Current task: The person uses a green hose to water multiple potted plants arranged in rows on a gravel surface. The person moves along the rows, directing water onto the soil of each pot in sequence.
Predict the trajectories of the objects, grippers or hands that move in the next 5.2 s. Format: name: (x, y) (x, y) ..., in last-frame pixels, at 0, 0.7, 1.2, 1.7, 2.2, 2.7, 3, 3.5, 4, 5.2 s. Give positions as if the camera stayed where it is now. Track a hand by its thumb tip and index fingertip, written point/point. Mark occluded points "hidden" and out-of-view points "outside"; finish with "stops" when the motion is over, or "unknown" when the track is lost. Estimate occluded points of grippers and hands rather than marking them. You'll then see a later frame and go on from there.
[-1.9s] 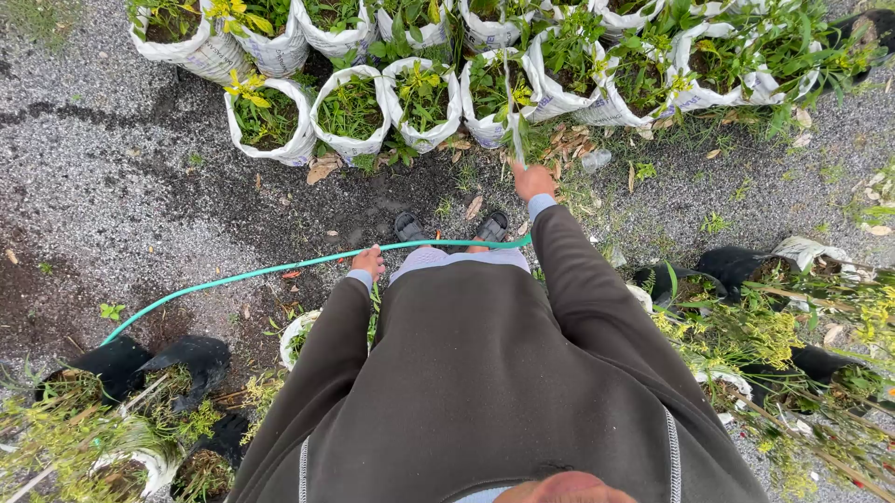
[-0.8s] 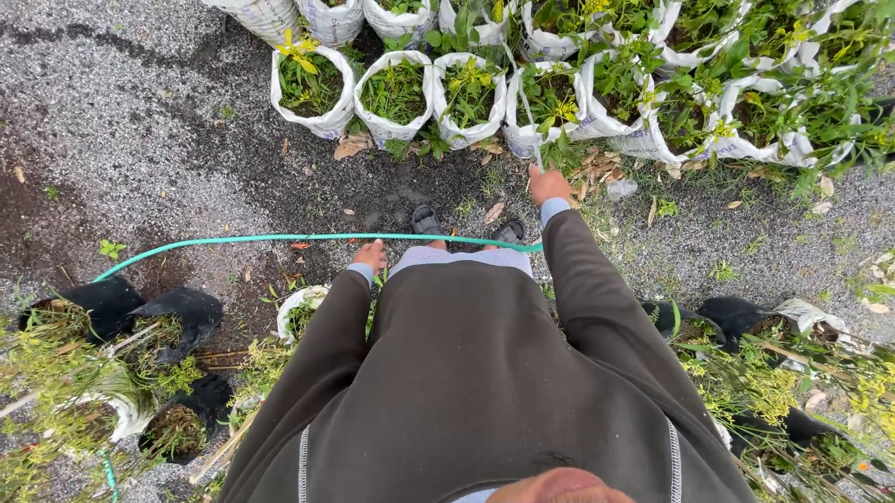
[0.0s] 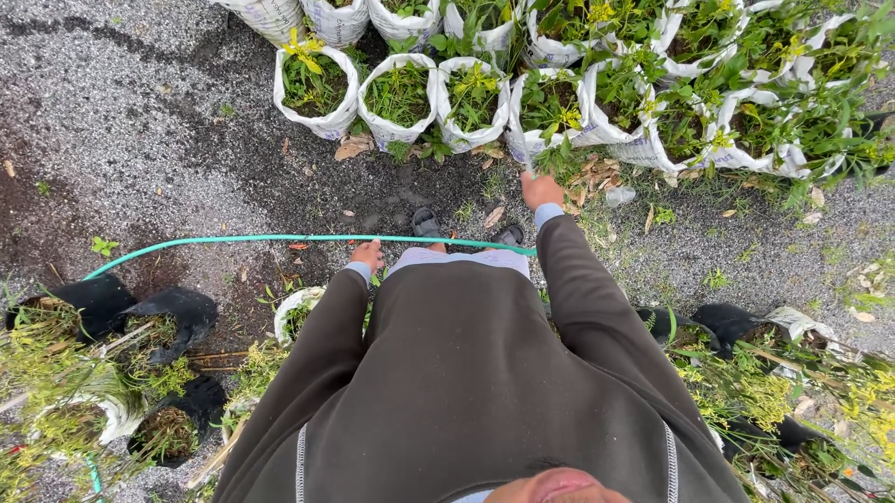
green garden hose: (322, 238) (321, 237) (320, 236) (320, 237) (304, 241) (297, 240) stops
right hand: (523, 171)/(536, 188) (535, 165)/(550, 184) (532, 167)/(545, 186) (529, 172)/(541, 191) (498, 160)/(511, 174) (474, 146)/(488, 158) (467, 146)/(483, 157) (466, 145)/(473, 158) (465, 147)/(479, 159) (474, 154)/(488, 169)

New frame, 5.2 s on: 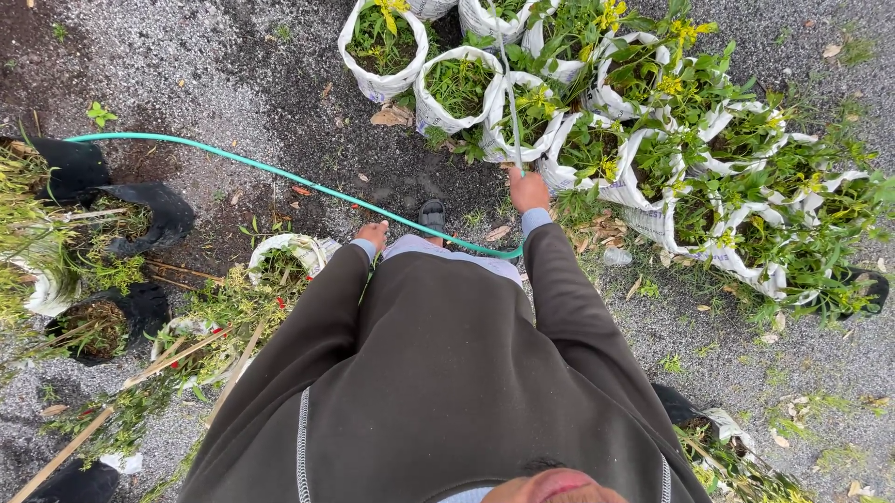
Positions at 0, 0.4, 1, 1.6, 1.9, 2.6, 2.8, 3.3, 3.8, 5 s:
green garden hose: (310, 184) (309, 182) (308, 183) (307, 182) (306, 183) (299, 180) (296, 180) (296, 178) (299, 179) (369, 212)
left hand: (392, 218)/(388, 226) (389, 219)/(387, 227) (392, 219)/(387, 227) (390, 216)/(386, 225) (388, 216)/(384, 225) (386, 219)/(382, 227) (389, 220)/(386, 229) (388, 221)/(385, 229) (388, 218)/(381, 225) (432, 278)/(431, 285)
right hand: (511, 168)/(517, 187) (508, 163)/(513, 181) (508, 175)/(513, 191) (515, 169)/(520, 186) (509, 163)/(514, 181) (482, 156)/(491, 171) (477, 155)/(486, 169) (468, 159)/(478, 176) (488, 156)/(493, 175) (531, 213)/(538, 224)

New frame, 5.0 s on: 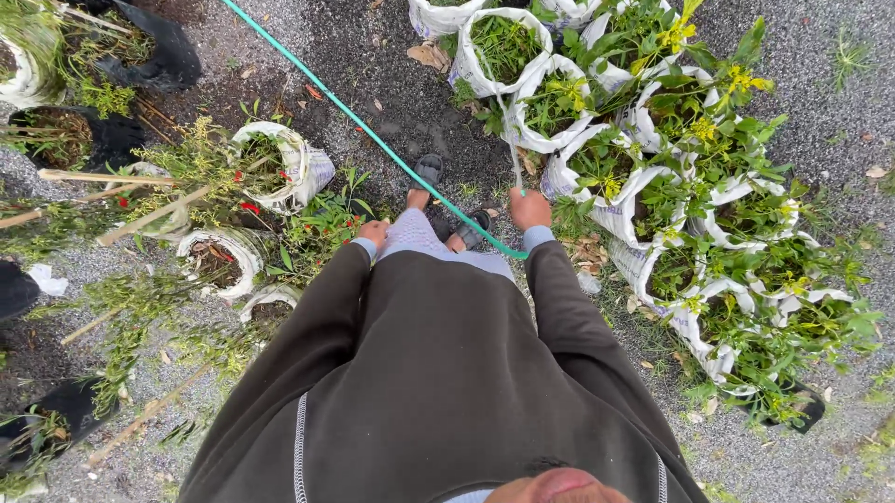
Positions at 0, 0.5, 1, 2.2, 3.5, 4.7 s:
green garden hose: (355, 120) (361, 121) (353, 104) (360, 102) (379, 127) (381, 138)
left hand: (394, 214)/(391, 223) (404, 209)/(395, 214) (411, 196)/(403, 198) (411, 173)/(402, 178) (421, 162)/(414, 166) (438, 169)/(428, 172)
right hand: (513, 189)/(517, 204) (525, 207)/(534, 224) (535, 234)/(535, 256) (527, 236)/(533, 259) (565, 280)/(546, 296) (580, 333)/(556, 331)

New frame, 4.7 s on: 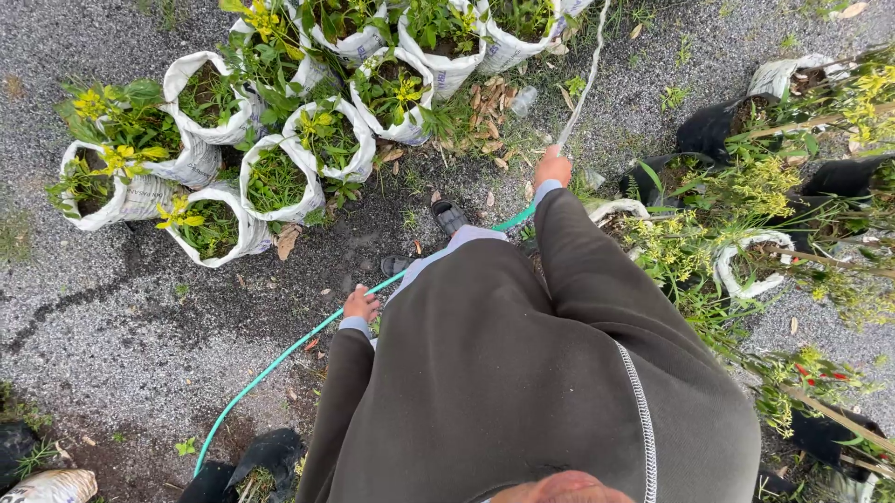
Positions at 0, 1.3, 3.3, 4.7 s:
green garden hose: (329, 321) (311, 342) (68, 358) outside
left hand: (361, 274)/(367, 280) (371, 291)/(382, 297) (78, 439)/(110, 423) outside
right hand: (551, 144)/(548, 166) (449, 117)/(459, 137) outside outside

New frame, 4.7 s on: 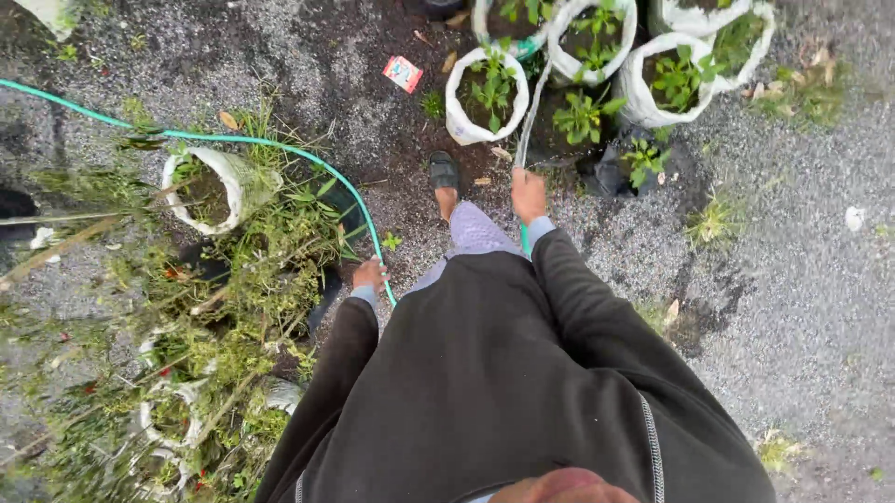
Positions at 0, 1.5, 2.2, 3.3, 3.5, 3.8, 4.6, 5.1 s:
green garden hose: (336, 173) outside outside outside outside outside outside outside
left hand: (371, 247)/(387, 241) outside outside outside outside outside outside outside
right hand: (519, 164)/(516, 189) outside outside outside outside outside outside outside

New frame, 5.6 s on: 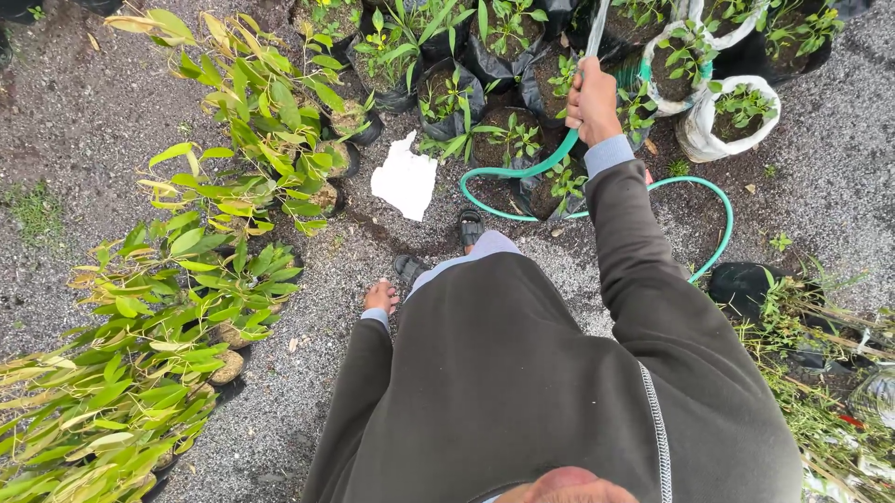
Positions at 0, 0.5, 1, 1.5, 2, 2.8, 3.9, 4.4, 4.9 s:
green garden hose: (515, 217) (517, 217) (518, 218) (516, 220) (516, 222) (517, 222) (494, 223) stops
right hand: (581, 63)/(584, 83) (583, 69)/(585, 90) (583, 73)/(586, 93) (584, 76)/(588, 96) (584, 81)/(587, 100) (578, 95)/(579, 113) (501, 159)/(505, 173) (499, 155)/(503, 169) (507, 151)/(509, 166)

